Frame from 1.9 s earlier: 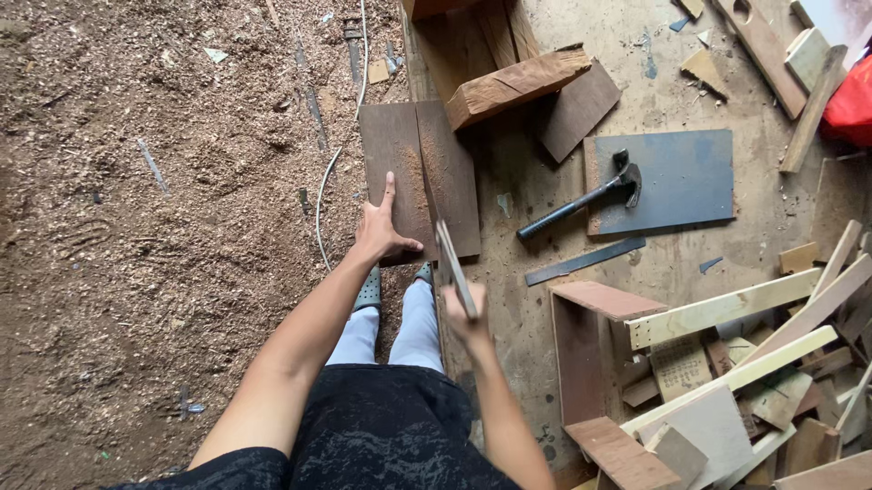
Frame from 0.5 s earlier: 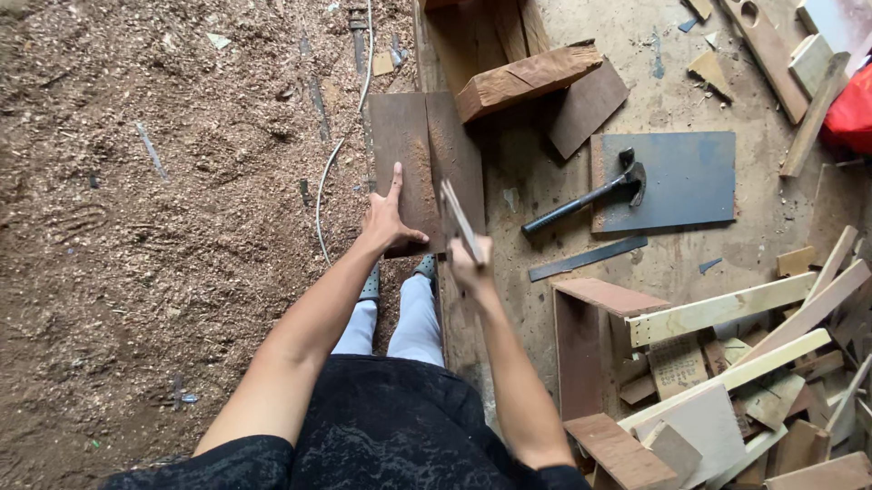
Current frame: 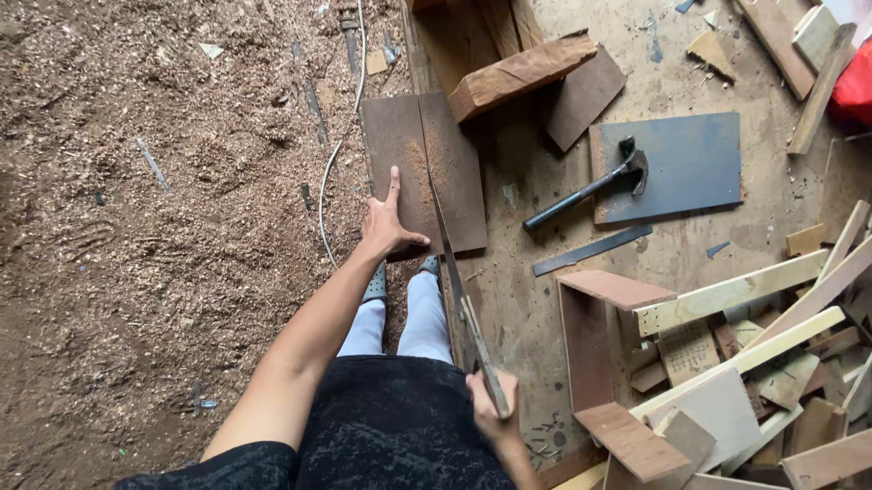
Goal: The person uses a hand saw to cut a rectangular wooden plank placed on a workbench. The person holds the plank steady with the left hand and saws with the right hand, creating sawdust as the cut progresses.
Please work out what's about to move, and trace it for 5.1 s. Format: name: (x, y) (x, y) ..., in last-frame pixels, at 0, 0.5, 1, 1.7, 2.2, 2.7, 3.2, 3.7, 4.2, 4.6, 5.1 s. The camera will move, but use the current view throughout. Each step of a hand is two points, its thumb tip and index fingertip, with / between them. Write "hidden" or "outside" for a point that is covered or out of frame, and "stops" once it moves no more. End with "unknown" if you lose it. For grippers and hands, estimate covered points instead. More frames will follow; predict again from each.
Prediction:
hand saw with wooden handle: (461, 297) (447, 266) (442, 211) (448, 244) (439, 185) (453, 255) (458, 283) (445, 229) (434, 199) (458, 305) (447, 254)
left hand: (426, 249)/(391, 169) (425, 245)/(389, 166) (423, 245)/(388, 166) (397, 182)/(370, 177) (410, 199)/(368, 151) (414, 206)/(372, 156) (414, 206)/(375, 153) (413, 202)/(369, 148) stops
right hand: (471, 368)/(475, 381) (457, 328)/(462, 342) (444, 261)/(445, 274) (466, 285)/(468, 264) (445, 208)/(451, 188) (467, 286)/(469, 267) (477, 335)/(483, 311) (452, 268)/(459, 244) (441, 218)/(447, 197) (474, 361)/(482, 338) (460, 300)/(465, 275)

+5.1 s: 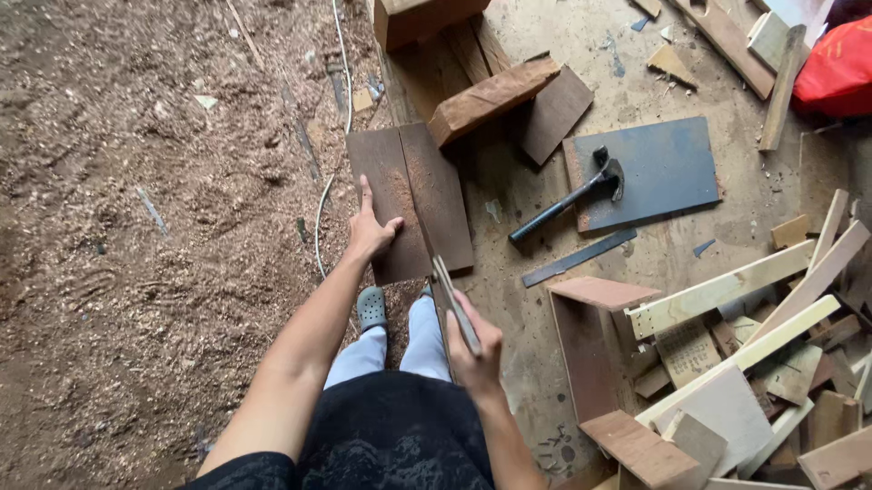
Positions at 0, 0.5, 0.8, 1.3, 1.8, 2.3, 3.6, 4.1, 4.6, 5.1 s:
hand saw with wooden handle: (437, 268) (431, 226) (457, 329) (441, 278) (432, 227) (423, 218) (427, 233) (443, 282) (450, 319) (436, 269)
left hand: (402, 219)/(358, 174) (403, 221)/(360, 174) (404, 223)/(361, 176) (404, 219)/(358, 171) (401, 228)/(349, 187) (393, 217)/(377, 221) stops
right hand: (453, 311)/(457, 287) (438, 243)/(443, 221) (478, 379)/(485, 357) (452, 325)/(456, 301) (436, 241)/(441, 221) (419, 241)/(428, 260) (430, 268)/(436, 287) (452, 346)/(454, 359) (457, 388)/(465, 405) (441, 324)/(450, 342)

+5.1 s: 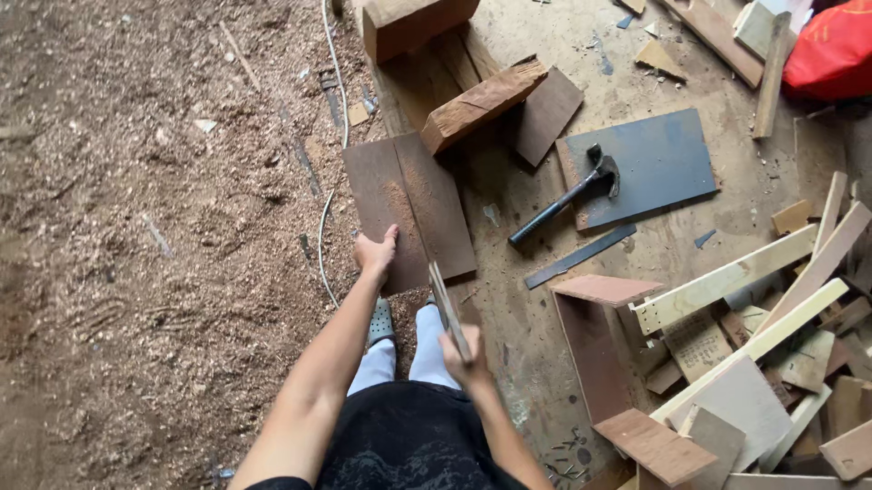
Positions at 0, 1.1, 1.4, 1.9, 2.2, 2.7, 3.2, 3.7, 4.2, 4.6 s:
hand saw with wooden handle: (435, 276) (428, 242) (447, 284) (430, 229) (463, 329) (442, 273) (424, 232) (445, 286) (454, 330) (433, 272)
left hand: (395, 225)/(375, 231) (401, 236)/(375, 233) (405, 234)/(377, 232) (402, 236)/(375, 231) (404, 239)/(378, 234) (400, 239)/(374, 236) (400, 239)/(373, 234) (400, 234)/(375, 229) (403, 231)/(376, 229) (405, 236)/(367, 213)
right hand: (441, 331)/(451, 348) (438, 273)/(440, 289) (467, 356)/(474, 372) (438, 266)/(437, 282) (483, 406)/(485, 419) (450, 329)/(450, 344) (432, 263)/(436, 281) (462, 352)/(465, 366) (467, 395)/(470, 409) (435, 306)/(440, 321)

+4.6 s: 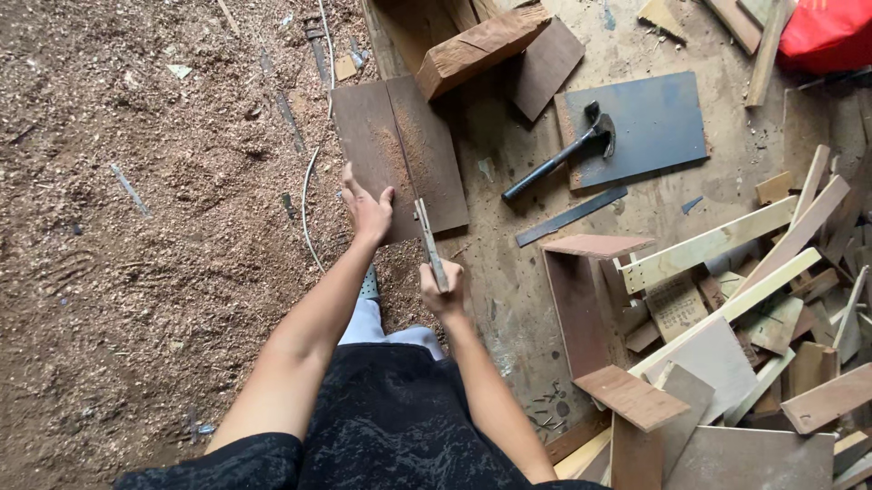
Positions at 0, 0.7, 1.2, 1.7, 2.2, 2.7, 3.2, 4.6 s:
hand saw with wooden handle: (424, 225) (447, 285) (425, 212) (422, 204) (436, 266) (450, 309) (431, 258) (434, 266)
left hand: (394, 191)/(354, 166) (418, 236)/(370, 154) (413, 237)/(366, 154) stops
right hand: (426, 260)/(431, 275) (457, 352)/(459, 366) (433, 266)/(431, 281) (431, 259)/(432, 276) (446, 334)/(448, 350) (461, 381)/(464, 395) (443, 322)/(443, 341) (445, 339)/(448, 355)

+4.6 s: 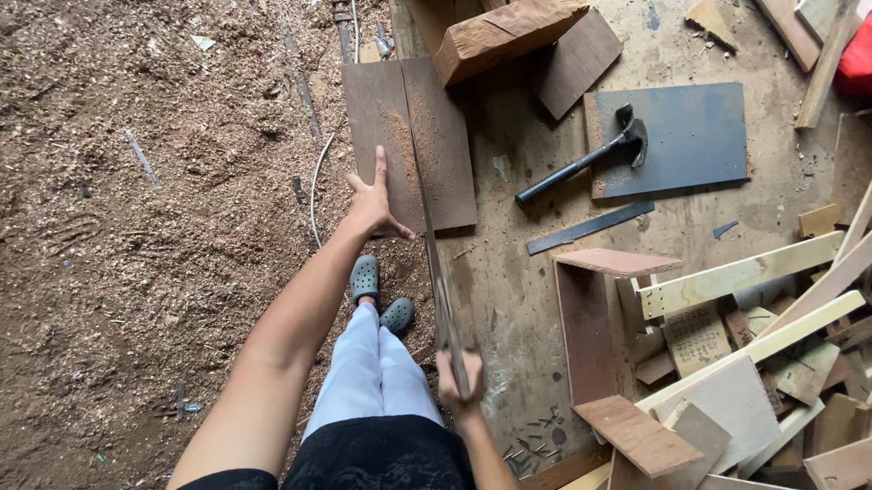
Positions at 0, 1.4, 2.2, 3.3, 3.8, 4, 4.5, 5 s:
hand saw with wooden handle: (436, 272) (453, 317) (440, 286) (441, 306) (435, 236) (450, 328) (439, 282) (437, 217)
left hand: (414, 242)/(374, 146) (402, 154)/(361, 148) (400, 158)/(359, 151) (407, 189)/(371, 183) stops
right hand: (440, 352)/(442, 369) (460, 385)/(456, 391) (447, 361)/(448, 369) (445, 379)/(441, 395) (439, 309)/(437, 330) (458, 402)/(455, 414) (446, 356)/(442, 370) (444, 285)/(441, 302)

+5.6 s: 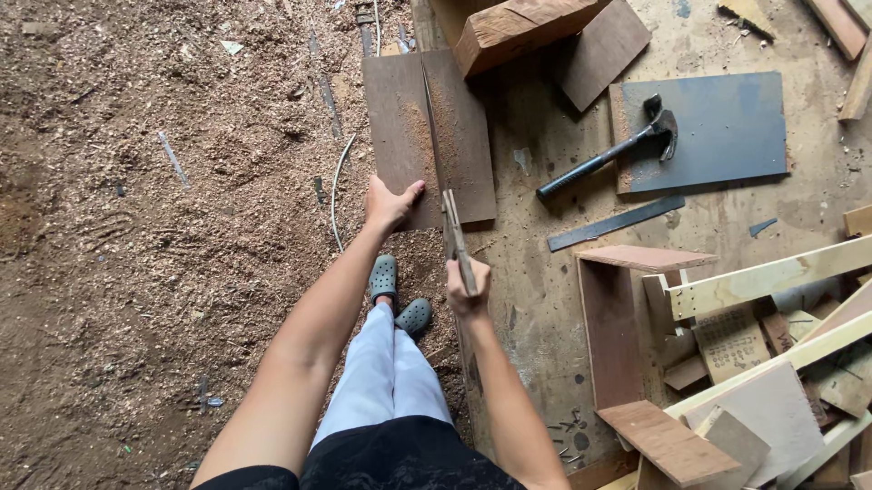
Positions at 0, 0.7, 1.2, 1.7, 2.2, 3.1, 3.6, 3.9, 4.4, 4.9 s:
hand saw with wooden handle: (448, 204) (450, 240) (449, 204) (455, 280) (451, 211) (445, 214) (448, 184) (461, 296) (448, 240) (434, 181)
right hand: (451, 269)/(450, 286) (453, 317)/(453, 339) (451, 271)/(446, 282) (461, 360)/(459, 374) (458, 260)/(464, 267) (464, 256)/(461, 238) (455, 223)/(453, 202) (478, 359)/(484, 333) (462, 289)/(466, 269) (439, 204)/(441, 185)

